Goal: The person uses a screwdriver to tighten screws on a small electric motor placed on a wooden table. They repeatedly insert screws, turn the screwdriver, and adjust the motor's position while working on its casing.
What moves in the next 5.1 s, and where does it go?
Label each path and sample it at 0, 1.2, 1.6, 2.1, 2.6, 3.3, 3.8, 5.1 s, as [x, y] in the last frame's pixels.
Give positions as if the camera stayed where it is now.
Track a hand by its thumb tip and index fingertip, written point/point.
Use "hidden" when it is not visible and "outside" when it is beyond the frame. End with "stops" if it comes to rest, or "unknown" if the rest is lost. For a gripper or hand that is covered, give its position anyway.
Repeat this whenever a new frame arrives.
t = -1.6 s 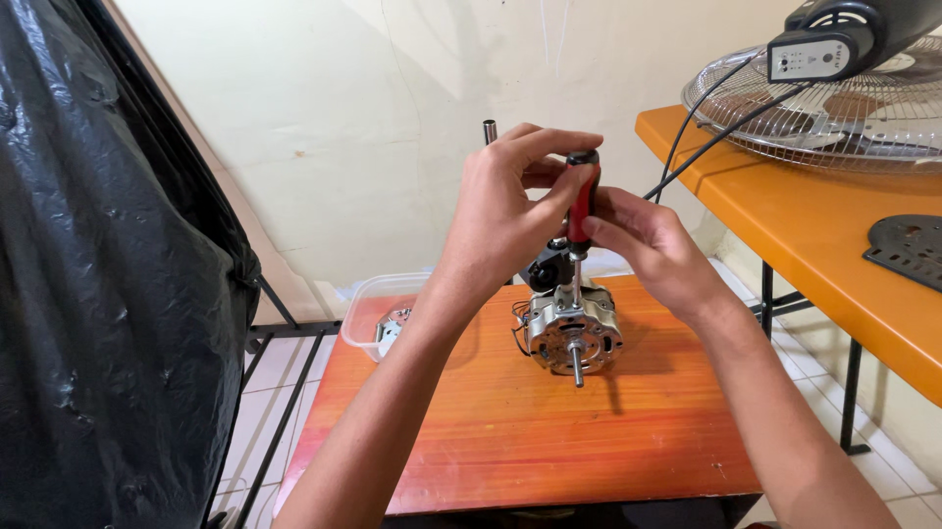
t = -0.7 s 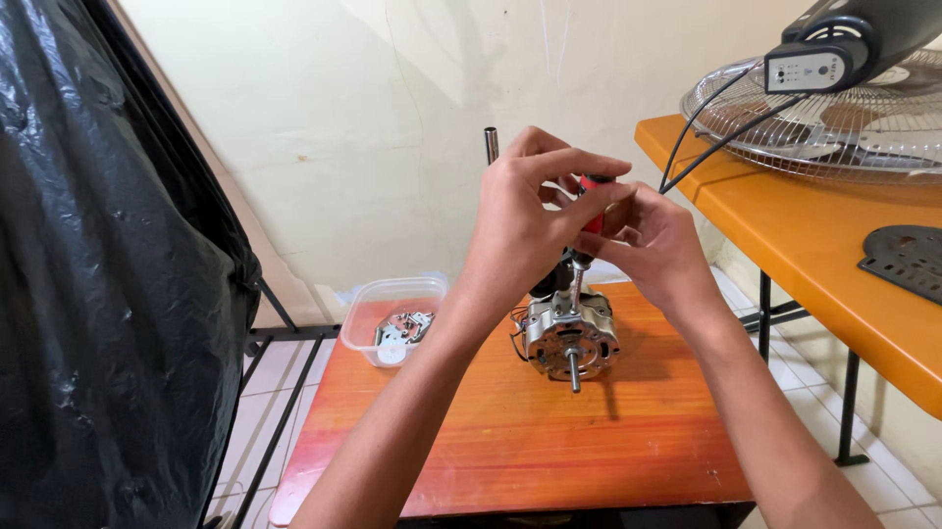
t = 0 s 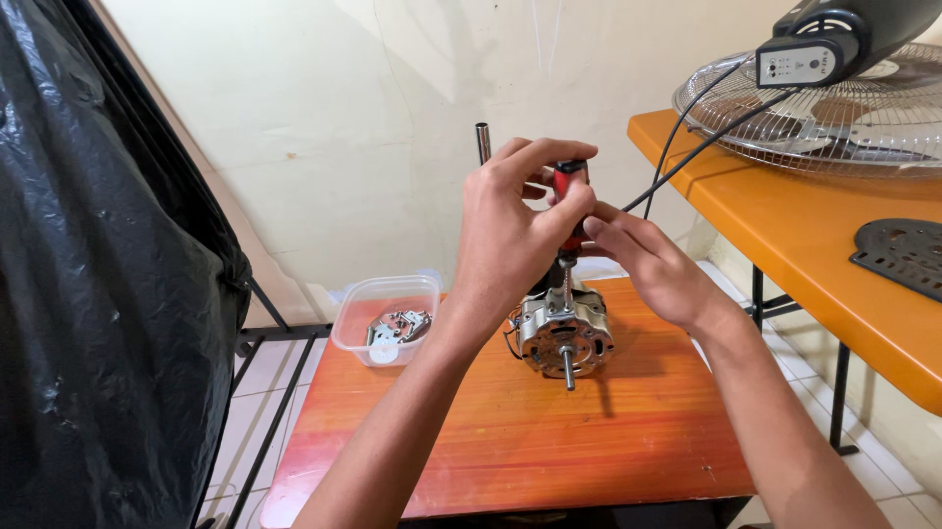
left hand: [582, 183]/[591, 150] [597, 198]/[600, 155] [588, 189]/[578, 159] [571, 185]/[593, 154] [574, 151]/[586, 160] [558, 150]/[564, 183] [553, 137]/[570, 164] [544, 135]/[561, 174]
right hand: [583, 229]/[558, 202] [580, 278]/[562, 250] [563, 276]/[545, 255] [573, 254]/[546, 235] [574, 262]/[551, 246] [566, 269]/[547, 260] [569, 253]/[554, 236] [569, 260]/[549, 246]

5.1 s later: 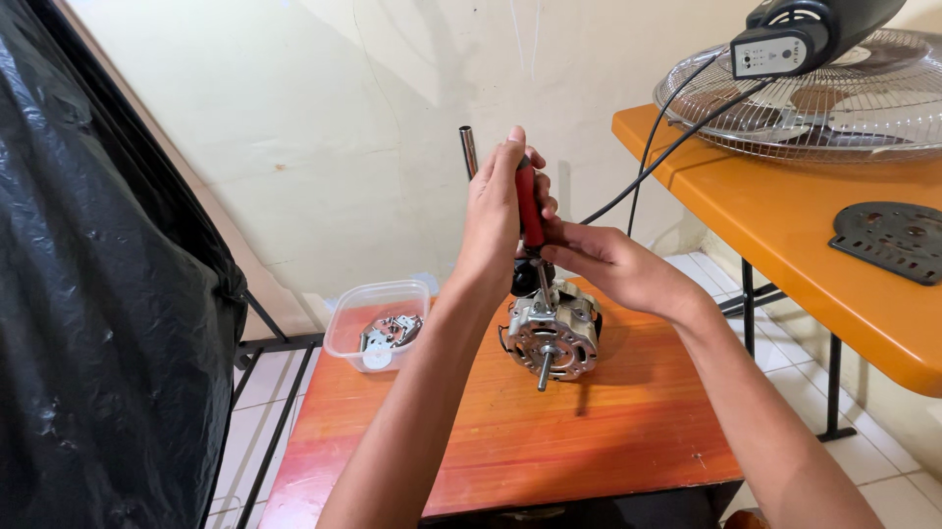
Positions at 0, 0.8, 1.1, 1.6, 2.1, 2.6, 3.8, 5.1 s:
red and black screwdriver: [533, 226] [530, 225] [531, 226] [559, 232] [535, 228] [538, 231] stops
left hand: [514, 136]/[533, 173] [518, 147]/[530, 186] [525, 146]/[531, 188] [532, 162]/[583, 192] [513, 144]/[531, 204] [522, 152]/[549, 168] [515, 152]/[533, 191] [507, 145]/[525, 199]
right hand: [549, 256]/[530, 243] [565, 341]/[565, 272] [555, 340]/[561, 276] [534, 334]/[549, 280] [537, 335]/[548, 278] [541, 335]/[551, 280] [544, 339]/[554, 282] [543, 334]/[562, 274]

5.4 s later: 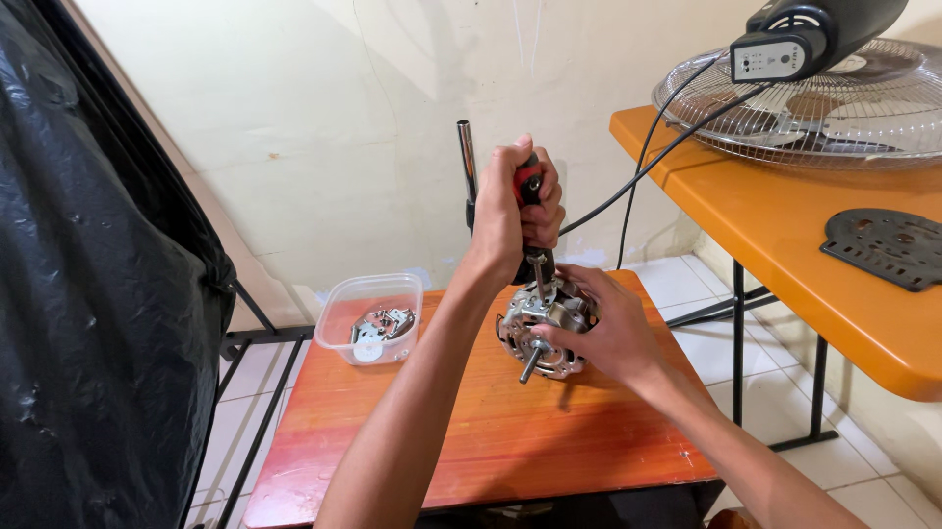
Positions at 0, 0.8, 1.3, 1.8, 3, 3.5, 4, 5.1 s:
red and black screwdriver: [533, 223] [522, 216] [470, 267] [386, 261] [421, 297] [439, 311] [457, 328] [470, 341]
left hand: [519, 141]/[530, 193] [545, 204]/[544, 210] [486, 260]/[495, 262] [371, 245]/[396, 247] [447, 292]/[436, 284] [470, 308]/[455, 294] [486, 321]/[468, 306] [498, 340]/[479, 312]
right hand: [539, 330]/[559, 267] [542, 333]/[562, 265] [539, 330]/[563, 235] [541, 261]/[520, 247] [531, 264]/[516, 240] stops

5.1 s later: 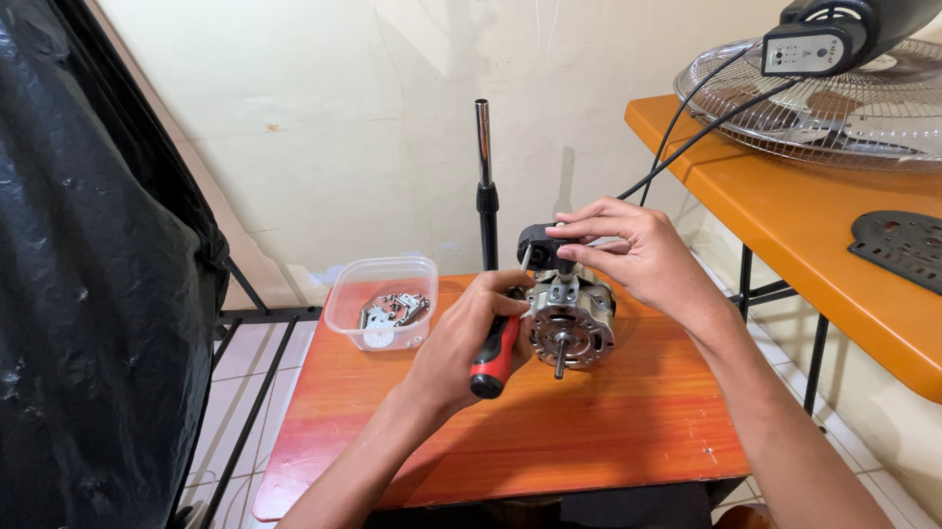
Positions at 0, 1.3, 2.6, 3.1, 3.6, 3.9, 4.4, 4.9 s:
red and black screwdriver: [503, 332] [465, 306] [444, 271] [432, 269] [434, 273] [449, 282] [444, 278] [401, 288]
left hand: [531, 333]/[515, 303] [492, 302]/[473, 289] [449, 258]/[446, 256] [432, 255]/[439, 255] [438, 261]/[442, 263] [435, 266]/[455, 274] [410, 263]/[441, 269] [397, 310]/[399, 272]
right hand: [568, 252]/[552, 228] [576, 249]/[560, 229] [592, 334]/[577, 261] [577, 306]/[600, 217] [539, 302]/[573, 267] [544, 315]/[580, 272] [527, 326]/[527, 294] [501, 296]/[476, 269]

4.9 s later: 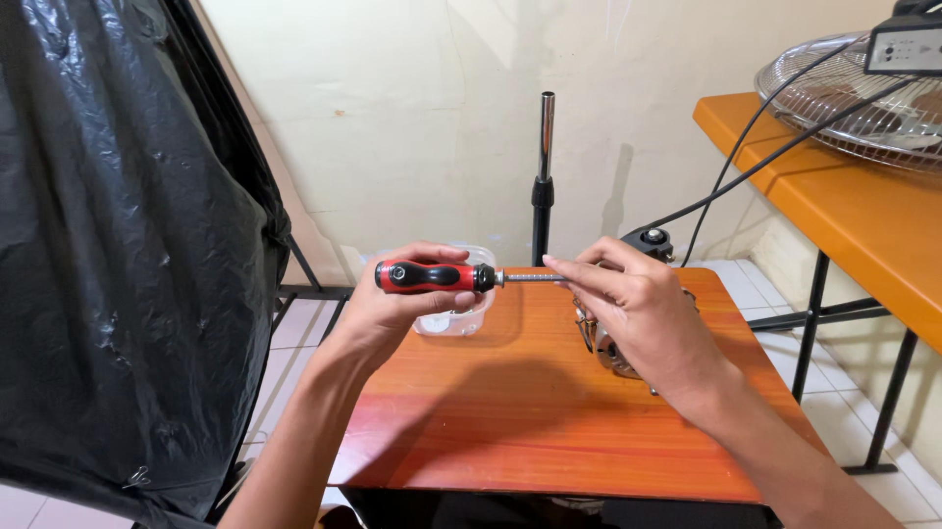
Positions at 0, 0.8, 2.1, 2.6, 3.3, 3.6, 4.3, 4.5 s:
red and black screwdriver: [468, 276] [387, 254] [429, 290] [434, 297] [435, 293] [431, 293] stops
clear plastic tub of small parts: [452, 300] [428, 283] [460, 281] [464, 280] [464, 278] [467, 278] [460, 274] [459, 277]
left hand: [464, 298]/[464, 261] [402, 256]/[394, 255] [441, 293]/[425, 282] [452, 301]/[428, 286] [445, 298]/[424, 281] [442, 296]/[423, 280] [440, 294]/[419, 280] [435, 295]/[415, 279]
right hand: [569, 291]/[546, 262] [470, 271]/[483, 219] [490, 308]/[491, 290] [498, 297]/[497, 282] [504, 277]/[502, 268] [518, 309]/[510, 305] [506, 285]/[508, 286] [505, 288]/[508, 288]

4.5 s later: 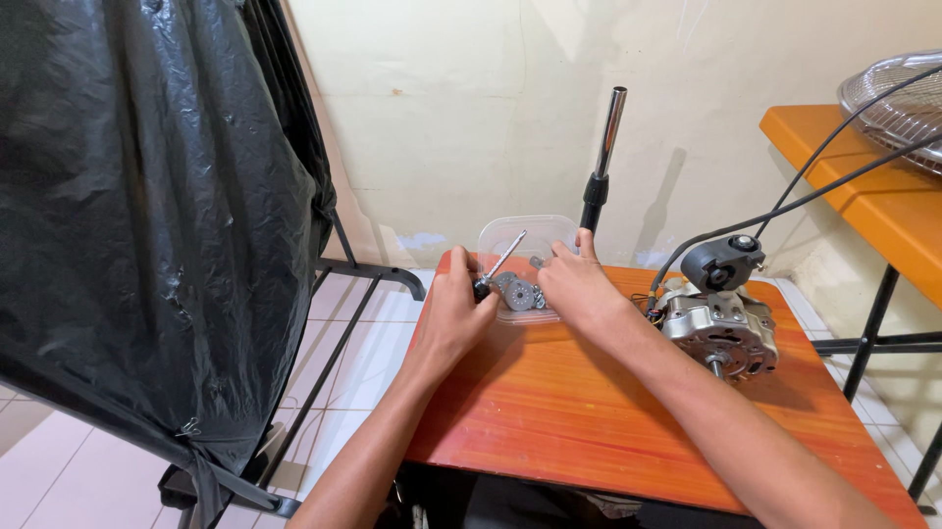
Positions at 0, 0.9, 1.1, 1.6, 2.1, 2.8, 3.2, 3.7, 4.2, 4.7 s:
red and black screwdriver: [484, 284] [460, 272] [456, 278] [455, 266] [603, 313] [633, 310] [627, 310] [631, 324] [637, 337] [608, 300]
electric fan motor with black bracket: [715, 323] [715, 323] [715, 323] [715, 323] [715, 323] [741, 327] [748, 325] [754, 322] [756, 327] [738, 319]
small silver screw: hidden hidden [584, 279] [656, 275] [789, 271] [750, 253] [734, 286] [678, 310] [682, 317] [679, 327]
left hand: [493, 288]/[474, 270] [478, 266]/[468, 267] [472, 267]/[459, 269] [467, 266]/[453, 257] [645, 332]/[637, 301] [676, 333]/[651, 317] [679, 334]/[658, 308] [678, 328]/[681, 303] [661, 337]/[675, 312] [641, 302]/[632, 291]
right hand: [557, 287]/[559, 288] [550, 286]/[557, 275] [586, 289]/[598, 278] [655, 287]/[664, 273] [789, 279]/[786, 270] [756, 260]/[749, 259] [740, 295]/[744, 287] [679, 326]/[685, 316] [695, 328]/[691, 314] [688, 343]/[694, 329]

